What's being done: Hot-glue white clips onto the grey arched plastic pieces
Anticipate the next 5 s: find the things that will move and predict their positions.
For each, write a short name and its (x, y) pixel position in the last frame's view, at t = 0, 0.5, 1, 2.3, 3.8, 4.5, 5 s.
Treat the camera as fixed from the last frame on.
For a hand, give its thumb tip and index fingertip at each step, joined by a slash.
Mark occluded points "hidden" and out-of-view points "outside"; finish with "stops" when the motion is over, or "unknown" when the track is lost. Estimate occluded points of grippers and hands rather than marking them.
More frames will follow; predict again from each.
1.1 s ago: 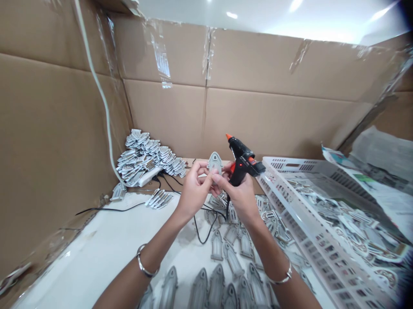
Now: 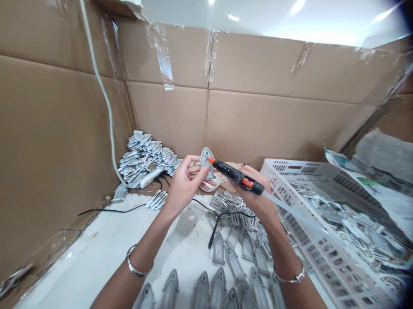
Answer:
black hot glue gun: (236, 175) (233, 176) (243, 182) (233, 176) (240, 183) stops
grey arched plastic piece: (207, 162) (206, 163) (206, 165) (206, 173) (190, 175) (148, 198) (149, 202)
left hand: (213, 167)/(205, 163) (212, 167)/(203, 164) (213, 171)/(203, 172) (209, 171)/(203, 177) (192, 175)/(189, 168) (153, 193)/(150, 193) (206, 222)/(199, 228)
right hand: (232, 180)/(239, 187) (233, 180)/(236, 186) (243, 189)/(247, 188) (233, 182)/(233, 184) (240, 189)/(244, 189) stops

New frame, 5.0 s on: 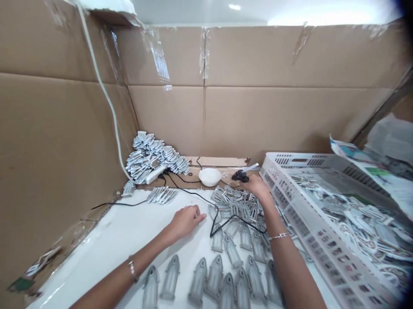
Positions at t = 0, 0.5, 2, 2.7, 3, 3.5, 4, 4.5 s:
black hot glue gun: (241, 176) (240, 177) (223, 172) (219, 174) (217, 176) (240, 175) (241, 171) (223, 173)
grey arched plastic piece: (214, 214) (209, 214) (191, 161) (194, 161) (193, 162) (193, 164) (194, 171) (194, 171)
left hand: (205, 214)/(199, 219) (208, 211)/(203, 211) (196, 163)/(194, 157) (199, 164)/(196, 158) (199, 165)/(197, 158) (197, 166)/(191, 166) (198, 168)/(195, 172) (197, 167)/(197, 169)
right hand: (239, 183)/(245, 182) (239, 184)/(244, 182) (226, 177)/(223, 176) (224, 173)/(224, 179) (221, 171)/(222, 179) (242, 180)/(245, 182) (240, 174)/(245, 176) (227, 178)/(223, 178)

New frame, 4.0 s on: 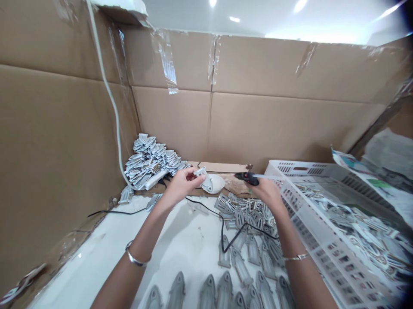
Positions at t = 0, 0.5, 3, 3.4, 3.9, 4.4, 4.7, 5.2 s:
black hot glue gun: (247, 179) (234, 182) (248, 187) (245, 177) (235, 176) (233, 178) (231, 179) (245, 178)
grey arched plastic piece: (205, 180) (205, 180) (143, 204) stops
grey arched plastic piece: (154, 299) (154, 299) outside (171, 252) (207, 168) (209, 167) (209, 168) (211, 170)
left hand: (209, 176)/(204, 181) (208, 176)/(207, 177) outside/(153, 303) (180, 247)/(169, 244) (212, 170)/(205, 163) (212, 174)/(207, 162) (213, 174)/(207, 164) (212, 176)/(206, 171)
right hand: (247, 182)/(251, 184) (238, 188)/(234, 188) (249, 192)/(253, 192) (245, 183)/(246, 183) (235, 182)/(235, 184) (235, 183)/(234, 183) (236, 181)/(237, 188) (246, 181)/(249, 182)

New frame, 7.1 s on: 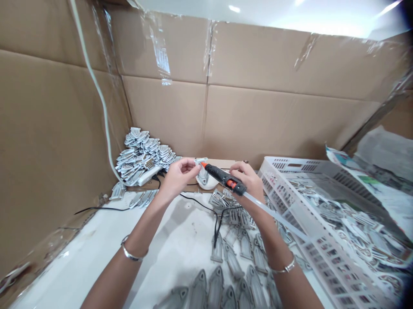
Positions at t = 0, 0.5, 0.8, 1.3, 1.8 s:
black hot glue gun: (224, 178) (241, 168) (238, 181) stops
grey arched plastic piece: (202, 172) (206, 174) (214, 177) (220, 186) (213, 181)
left hand: (204, 166)/(199, 170) (207, 169)/(203, 172) (213, 173)/(208, 176) (219, 181)/(213, 179) (212, 179)/(207, 180)
right hand: (229, 180)/(229, 185) (239, 171)/(241, 175) (239, 186)/(241, 185) stops

